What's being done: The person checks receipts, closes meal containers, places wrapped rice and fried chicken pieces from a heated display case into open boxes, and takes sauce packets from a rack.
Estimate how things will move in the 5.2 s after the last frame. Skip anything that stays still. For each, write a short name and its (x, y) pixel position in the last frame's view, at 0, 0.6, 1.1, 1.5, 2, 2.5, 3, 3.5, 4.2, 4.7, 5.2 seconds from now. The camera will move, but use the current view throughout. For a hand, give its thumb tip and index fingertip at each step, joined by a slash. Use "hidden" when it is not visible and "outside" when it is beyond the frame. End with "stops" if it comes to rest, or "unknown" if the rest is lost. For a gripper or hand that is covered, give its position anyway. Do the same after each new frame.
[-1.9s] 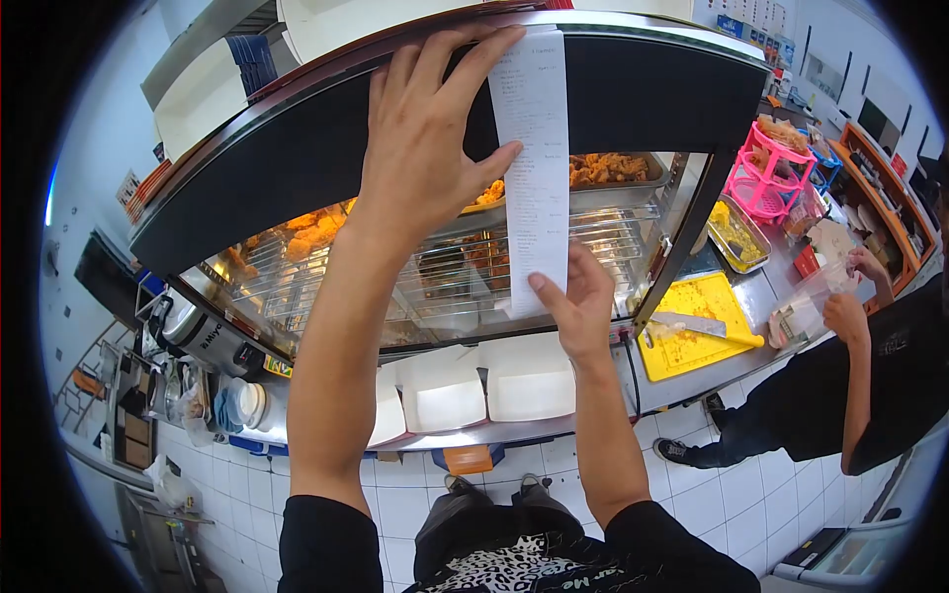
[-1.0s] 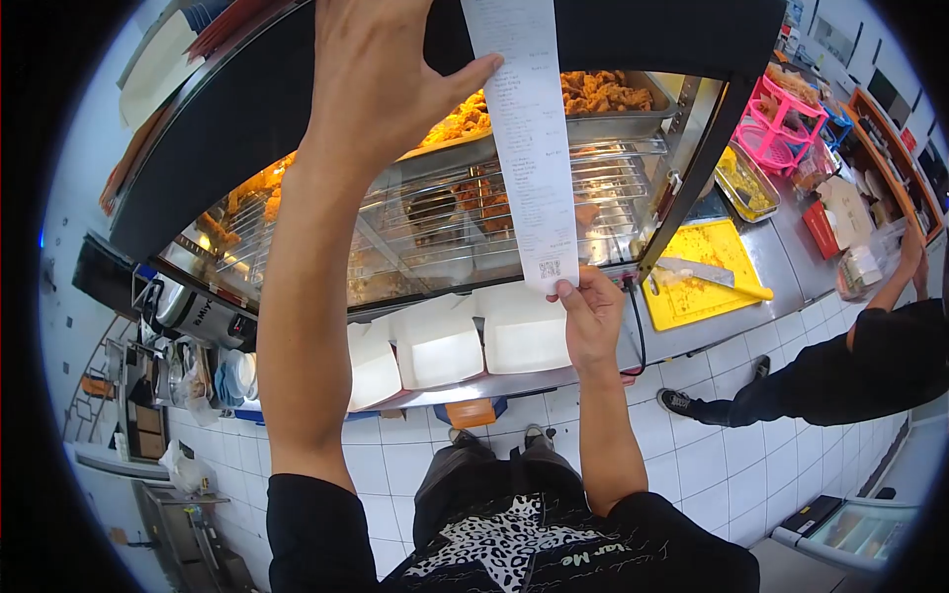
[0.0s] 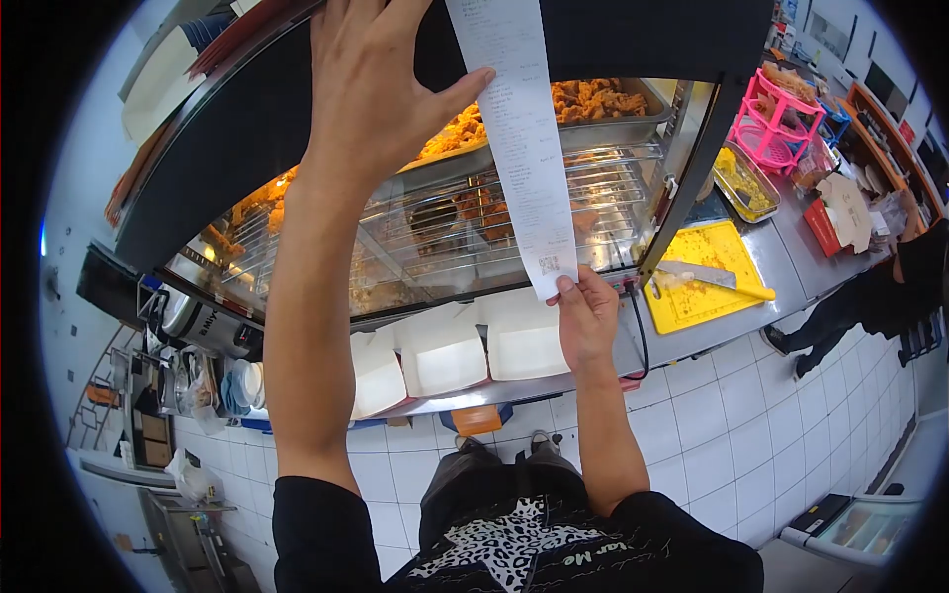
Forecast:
long paper receipt: (523, 136) (523, 124) (521, 120) (520, 112) (518, 109) (517, 107) (518, 106) (518, 104) (516, 55) (517, 58) (520, 87)
right hand: (561, 280)/(554, 261) (568, 262)/(573, 240) (571, 263)/(575, 243) (558, 268)/(565, 251) (557, 270)/(562, 255) (560, 267)/(563, 259) (562, 265)/(563, 257) (557, 263)/(558, 257) (555, 281)/(552, 272) (568, 189)/(613, 136) (522, 217)/(562, 154)

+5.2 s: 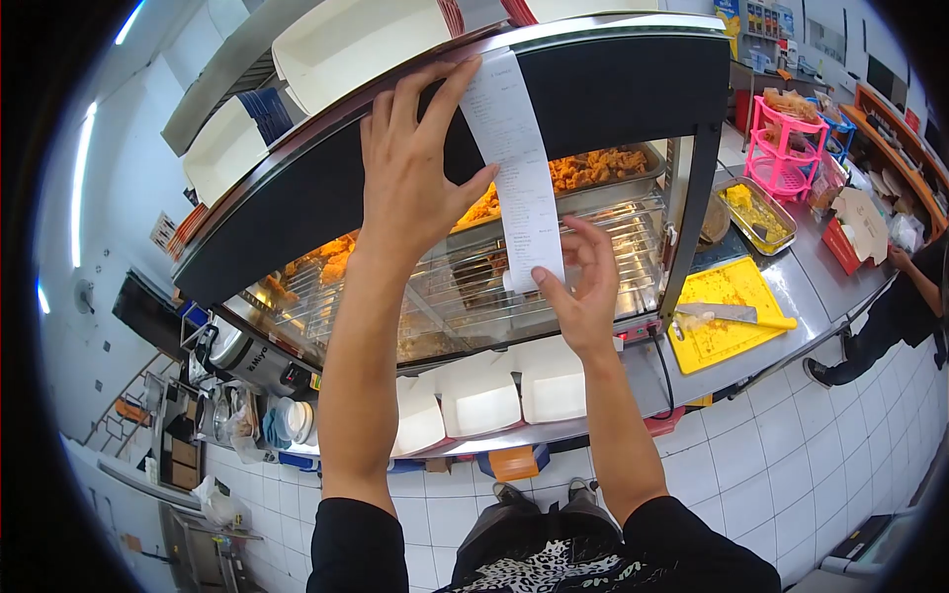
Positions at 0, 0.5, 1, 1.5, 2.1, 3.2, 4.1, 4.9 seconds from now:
long paper receipt: (522, 170) (523, 183) (525, 193) (528, 200) (526, 196) (527, 177) (492, 134) hidden
left hand: (483, 166)/(479, 64) (487, 168)/(477, 64) (480, 166)/(467, 66) (472, 164)/(473, 66) (477, 163)/(472, 66) (488, 164)/(469, 69) (474, 149)/(445, 87) (314, 510)/(303, 501)
right hand: (534, 273)/(564, 219) (554, 311)/(555, 299) (571, 303)/(566, 302) (577, 314)/(574, 313) (578, 314)/(575, 312) (575, 292)/(577, 286) (616, 468)/(627, 458) (378, 508)/(388, 510)

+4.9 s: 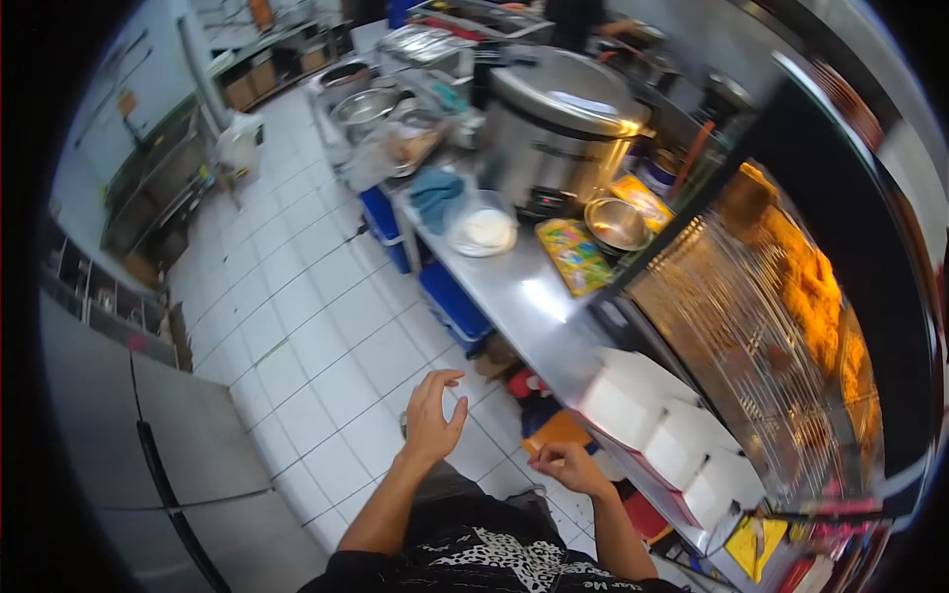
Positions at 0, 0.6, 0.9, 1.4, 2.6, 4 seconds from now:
blue cooler lid: (380, 211) (380, 211) (380, 211) (394, 198) (395, 187) (402, 194)
left hand: (464, 402)/(460, 378) (250, 298)/(241, 285) (265, 267)/(261, 263) (317, 207)/(319, 207) (348, 165)/(362, 174) (346, 172)/(369, 175)
right hand: (533, 459)/(536, 466) (307, 284)/(311, 278) (312, 222)/(318, 222) (368, 185)/(371, 183) (407, 226)/(411, 228) (424, 201)/(441, 185)

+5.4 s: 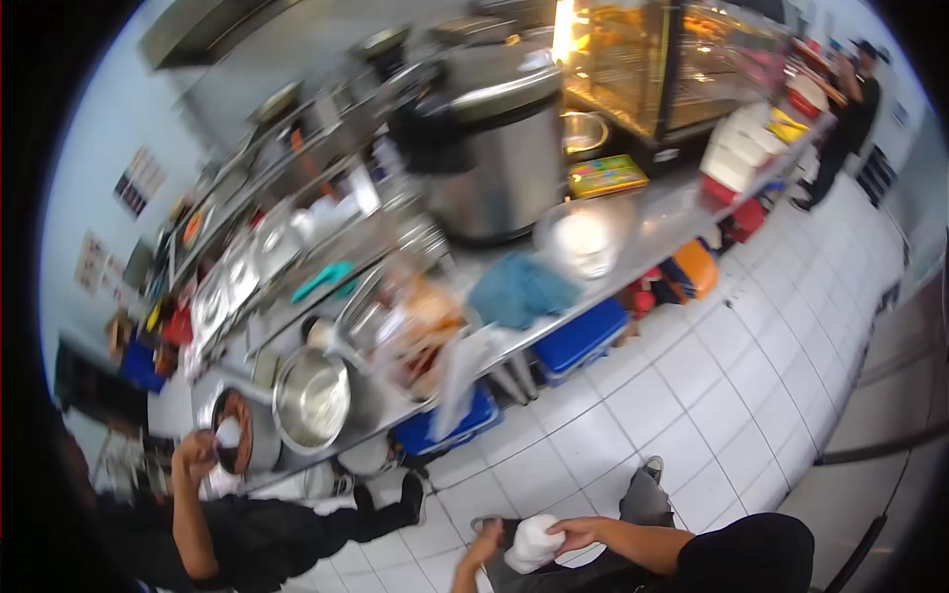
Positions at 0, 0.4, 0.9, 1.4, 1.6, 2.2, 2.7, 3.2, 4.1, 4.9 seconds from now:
wrapped rice ball: hidden (730, 372) (737, 159) (722, 167) (719, 172) stops
wrapped rice ball: (526, 554) (770, 374) hidden hidden hidden (739, 151) stops
wrapped rice ball: (540, 535) (785, 374) (793, 155) (739, 150) (757, 135) (760, 151) (764, 143) stops
small clear plastic bag: hidden hidden hidden hidden hidden hidden (786, 103) (782, 111) (786, 96) (822, 128)
left hand: (493, 516)/(498, 516) (742, 363)/(732, 360) (746, 168)/(724, 150) (734, 174)/(715, 159) (733, 180)/(713, 162) (752, 157)/(738, 140) (772, 136)/(762, 122) (780, 119)/(778, 115) (784, 102)/(783, 103) (825, 136)/(820, 131)
right hand: (541, 528)/(529, 531) (804, 374)/(769, 359) (794, 152)/(794, 148) (741, 150)/(742, 139) (761, 135)/(758, 126) (763, 149)/(754, 137) (782, 125)/(781, 119) (800, 128)/(795, 121) (794, 104)/(784, 96) (823, 139)/(822, 134)

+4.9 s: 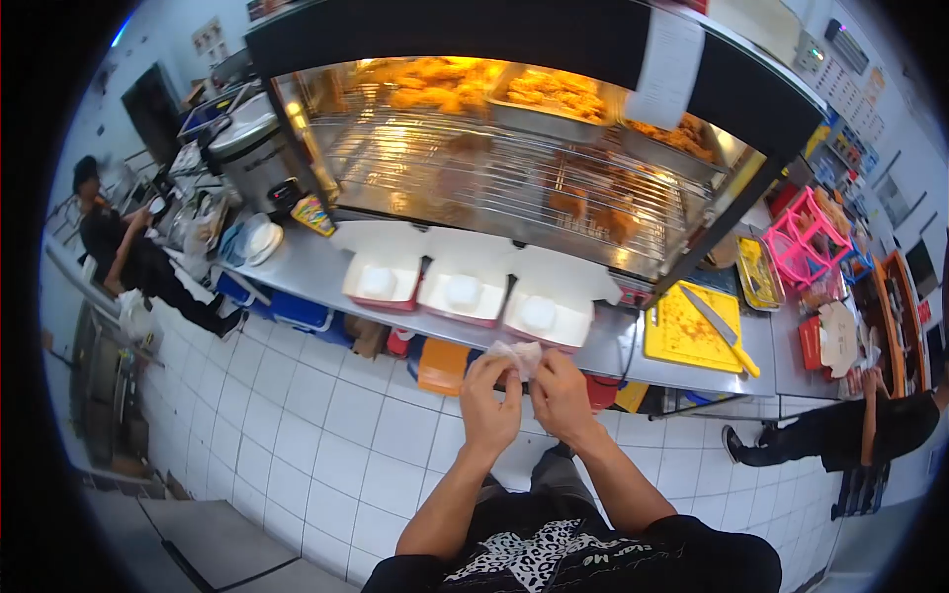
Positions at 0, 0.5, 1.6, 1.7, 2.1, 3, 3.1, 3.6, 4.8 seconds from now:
small clear plastic bag: (515, 359) (354, 358) (341, 143) (337, 136) (378, 146) (381, 87) (380, 85) (377, 94) (363, 267)
sliding glass door: (408, 148) (408, 148) (503, 164) (517, 165) (524, 156) (551, 172) stops
left hand: (512, 375)/(515, 360) (361, 357)/(359, 336) (327, 146)/(340, 143) (333, 136)/(342, 132) (386, 158)/(388, 153) (373, 86)/(368, 85) (372, 88)/(367, 89) (376, 94)/(367, 94) (370, 283)/(365, 272)
right hand: (534, 381)/(532, 371) (393, 404)/(375, 381) (404, 193)/(410, 166) (407, 192)/(416, 162) (426, 196)/(437, 165) (406, 309)/(414, 291) (408, 309)/(414, 292) (421, 314)/(423, 298) (388, 328)/(394, 316)

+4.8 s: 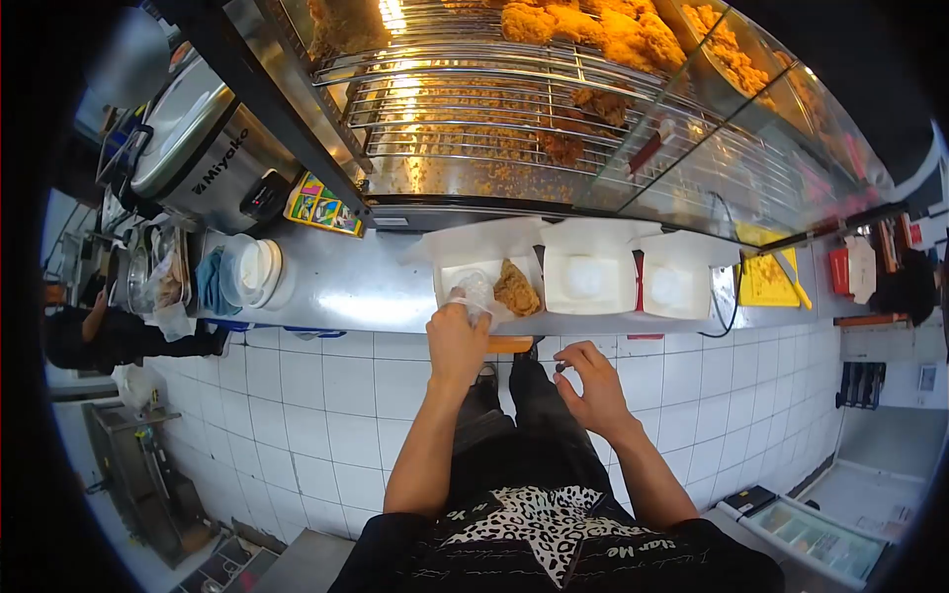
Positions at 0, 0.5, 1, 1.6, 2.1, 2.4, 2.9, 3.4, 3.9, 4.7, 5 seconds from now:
small clear plastic bag: (473, 295) (510, 280) (482, 294) (503, 284) (503, 282) (485, 276) (513, 290) (510, 278) (719, 372) (777, 320) (792, 274)
fried chicken piece: (515, 289) (525, 285) (522, 297) (528, 289) (530, 283) (525, 284) (531, 289) (522, 280) (571, 291) stops
left hand: (486, 312)/(465, 293) (518, 294)/(506, 275) (496, 311)/(491, 286) (519, 308)/(508, 284) (522, 301)/(527, 269) (486, 296)/(506, 275) (515, 305)/(521, 280) (516, 292)/(517, 264) (702, 381)/(695, 366) (673, 163)/(657, 138) (642, 153)/(628, 136)
right hand: (558, 379)/(560, 361) (550, 405)/(554, 389) (548, 402)/(551, 386) (551, 398)/(555, 379) (553, 397)/(560, 378) (564, 401)/(571, 381) (569, 398)/(576, 379) (605, 399)/(611, 381) (717, 404)/(726, 390) (785, 333)/(788, 330) (796, 286)/(796, 286)

